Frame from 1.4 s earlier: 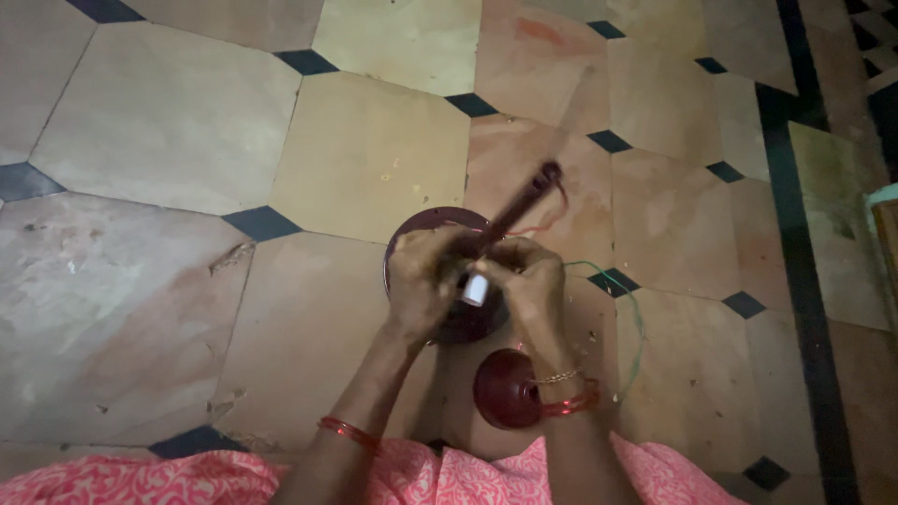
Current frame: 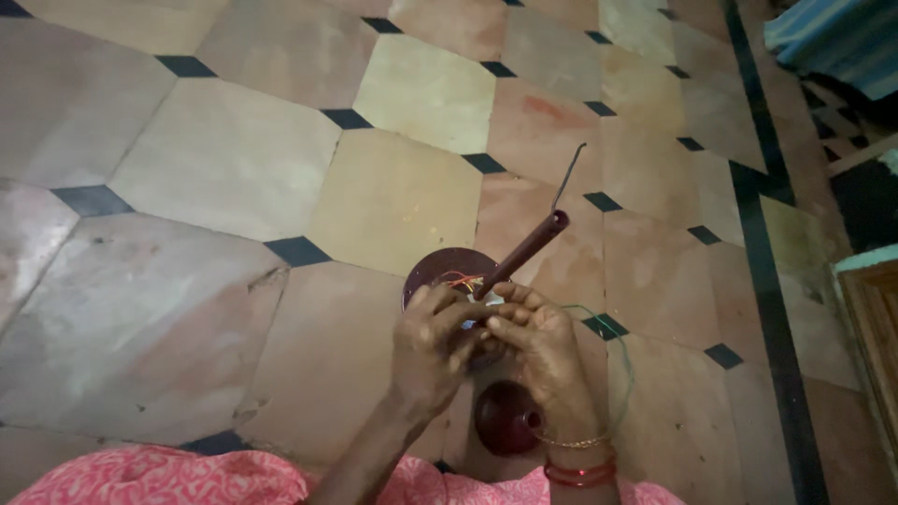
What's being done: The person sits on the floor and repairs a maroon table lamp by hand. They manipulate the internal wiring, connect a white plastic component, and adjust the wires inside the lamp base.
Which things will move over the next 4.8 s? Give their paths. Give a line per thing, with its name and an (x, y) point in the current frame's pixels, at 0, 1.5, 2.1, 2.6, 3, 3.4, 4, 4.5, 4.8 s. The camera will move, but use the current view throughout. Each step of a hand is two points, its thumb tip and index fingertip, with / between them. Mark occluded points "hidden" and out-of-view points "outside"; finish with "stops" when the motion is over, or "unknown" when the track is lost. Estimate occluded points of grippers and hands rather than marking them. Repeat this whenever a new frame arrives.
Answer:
maroon metal rod with black wire: (522, 254) (524, 284) (522, 279) (522, 275) (516, 273) (518, 270) (512, 269) stops
left hand: (478, 327)/(484, 308) (455, 306)/(455, 291) (461, 305)/(460, 292) (458, 304)/(461, 284) (462, 294)/(454, 290) (465, 298)/(455, 292) (460, 299)/(463, 283) (456, 297)/(454, 285) (455, 291)/(452, 289)
right hand: (494, 319)/(496, 289) (486, 311)/(487, 297) (486, 308)/(487, 298) (485, 305)/(486, 298) stops

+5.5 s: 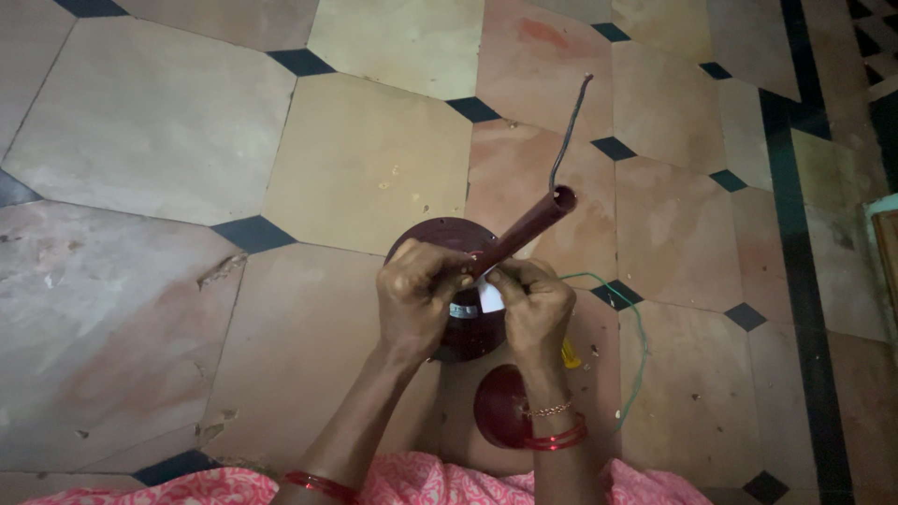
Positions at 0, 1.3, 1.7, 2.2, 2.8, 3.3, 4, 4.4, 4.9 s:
left hand: (464, 272)/(466, 258) (465, 278)/(461, 251) (466, 276)/(465, 258) (464, 265)/(460, 271) (461, 266)/(457, 278) (459, 264)/(456, 272) (460, 270)/(464, 263) (455, 263)/(447, 279) (445, 265)/(442, 263)

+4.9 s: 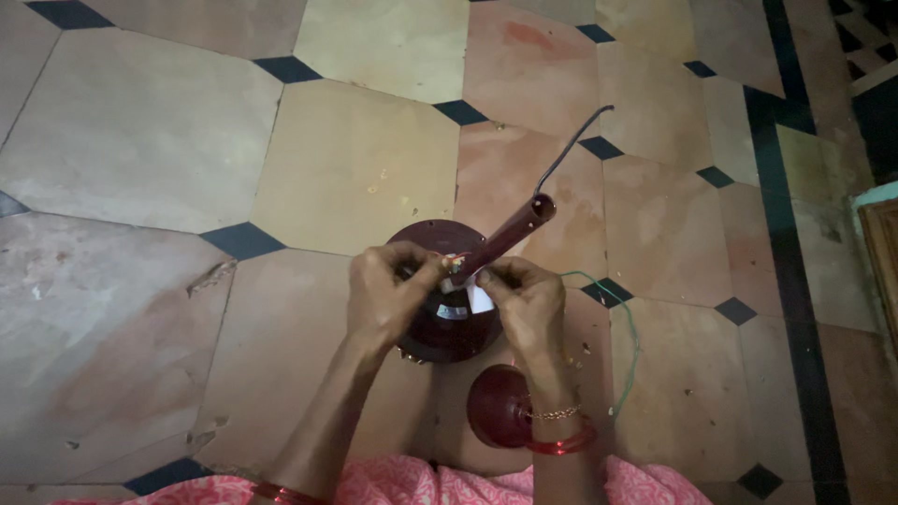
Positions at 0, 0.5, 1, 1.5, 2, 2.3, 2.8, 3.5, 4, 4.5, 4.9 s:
maroon metal rod with black wire: (504, 237) (507, 232) (507, 227) (504, 232) (515, 234) (514, 233) (516, 234) (668, 114) (706, 171) (586, 223) (548, 205)
left hand: (436, 265)/(433, 263) (450, 260)/(449, 272) (443, 266)/(449, 259) (452, 260)/(454, 263) (451, 271)/(442, 268) (453, 267)/(442, 262) (414, 234)/(419, 219) (378, 218)/(381, 204) (462, 278)/(471, 226) (498, 292)/(509, 256) (473, 272)/(484, 243)
right hand: (480, 272)/(480, 269) (480, 280)/(481, 269) (479, 275)/(486, 270) (479, 272)/(484, 269) (483, 272)/(485, 265) (483, 273)/(482, 269) (520, 242)/(506, 243) outside outside outside/(796, 8) (667, 211)/(670, 167)

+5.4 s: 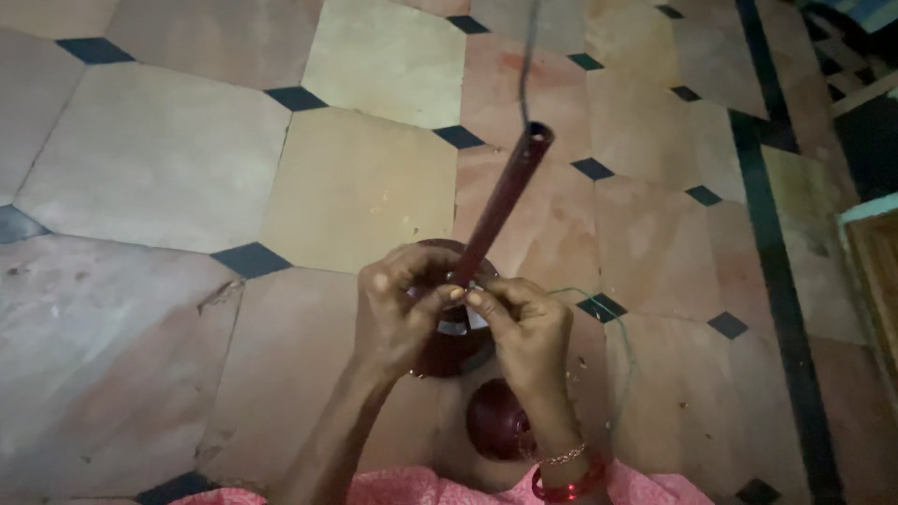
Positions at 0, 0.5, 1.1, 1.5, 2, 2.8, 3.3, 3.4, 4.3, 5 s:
maroon metal rod with black wire: (501, 203) (476, 268) (466, 252) (466, 225) (474, 219) (464, 204) (472, 197) (481, 199) (501, 200) (498, 190)
left hand: (452, 288)/(456, 261) (454, 285)/(460, 271) (449, 296)/(459, 291) (453, 301)/(459, 274) (453, 299)/(459, 269) (443, 286)/(457, 257) (446, 284)/(458, 257) (448, 287)/(459, 262) (456, 289)/(461, 261) (454, 281)/(458, 251)
right hand: (473, 294)/(474, 279) (493, 287)/(482, 286) (475, 311)/(473, 299) (477, 307)/(475, 297) (476, 307)/(475, 293) (483, 295)/(486, 276) (476, 297)/(475, 272) (469, 294)/(470, 274) (479, 297)/(482, 282) (482, 298)/(484, 270)

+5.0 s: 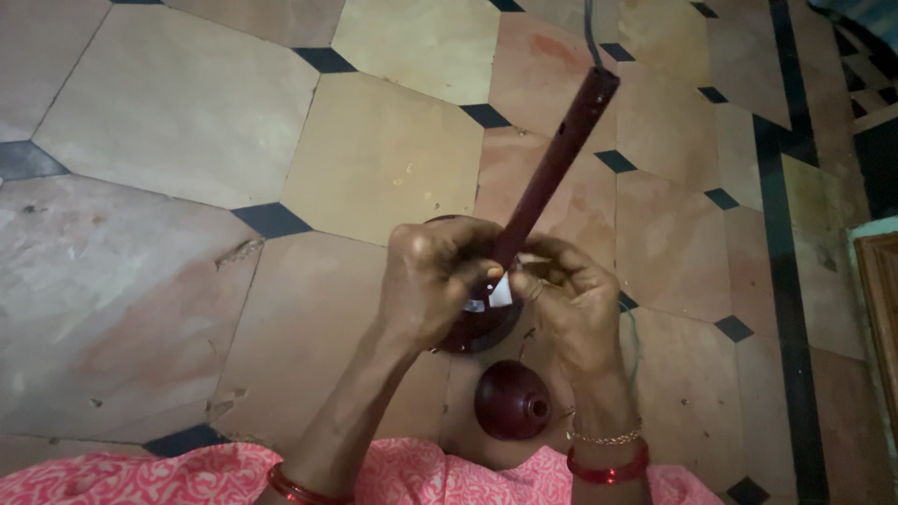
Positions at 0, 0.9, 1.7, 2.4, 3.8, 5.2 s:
maroon metal rod with black wire: (553, 168) (554, 172) (547, 177) (542, 173) (612, 231) (607, 248)
left hand: (496, 263)/(504, 231) (492, 269)/(503, 240) (491, 268)/(500, 238) (489, 267)/(498, 236) (472, 284)/(479, 262) (472, 272)/(471, 265)
right hand: (518, 283)/(523, 253) (518, 275)/(518, 256) (529, 275)/(530, 253) (519, 281)/(528, 267) (589, 258)/(580, 252) (535, 263)/(552, 247)

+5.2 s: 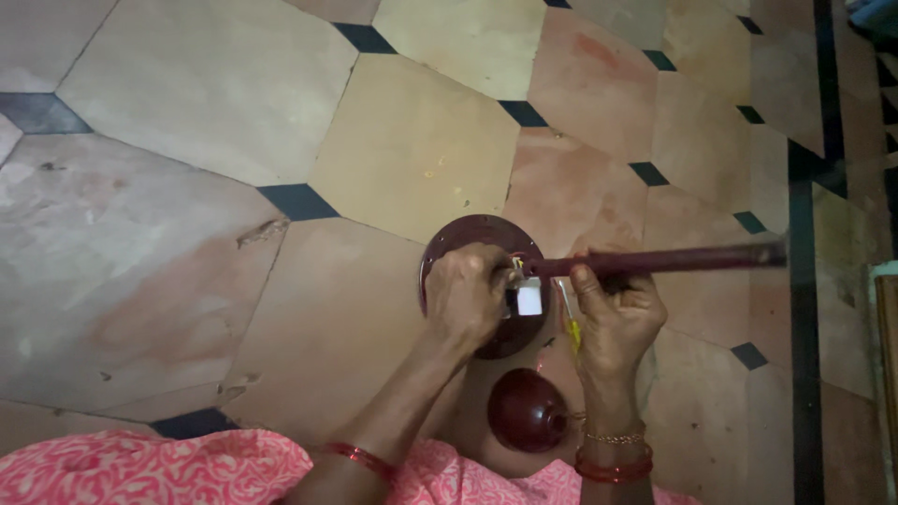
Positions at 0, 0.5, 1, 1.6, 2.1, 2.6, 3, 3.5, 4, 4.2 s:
maroon metal rod with black wire: (657, 261) (649, 255) (636, 258) (629, 262) (617, 259) (613, 259) (604, 246) (602, 259) (593, 248) (593, 245)
left hand: (511, 270)/(510, 262) (507, 270)/(503, 265) (507, 271)/(503, 264) (492, 265)/(490, 252) (500, 270)/(499, 253) (498, 269)/(498, 259) (498, 272)/(498, 258) (511, 270)/(510, 257) stops
right hand: (577, 267)/(597, 253) (563, 267)/(586, 255) (551, 269)/(572, 256) (546, 274)/(565, 261) (538, 273)/(560, 256) (534, 273)/(557, 254) (542, 285)/(547, 267) (533, 281)/(536, 265) stops

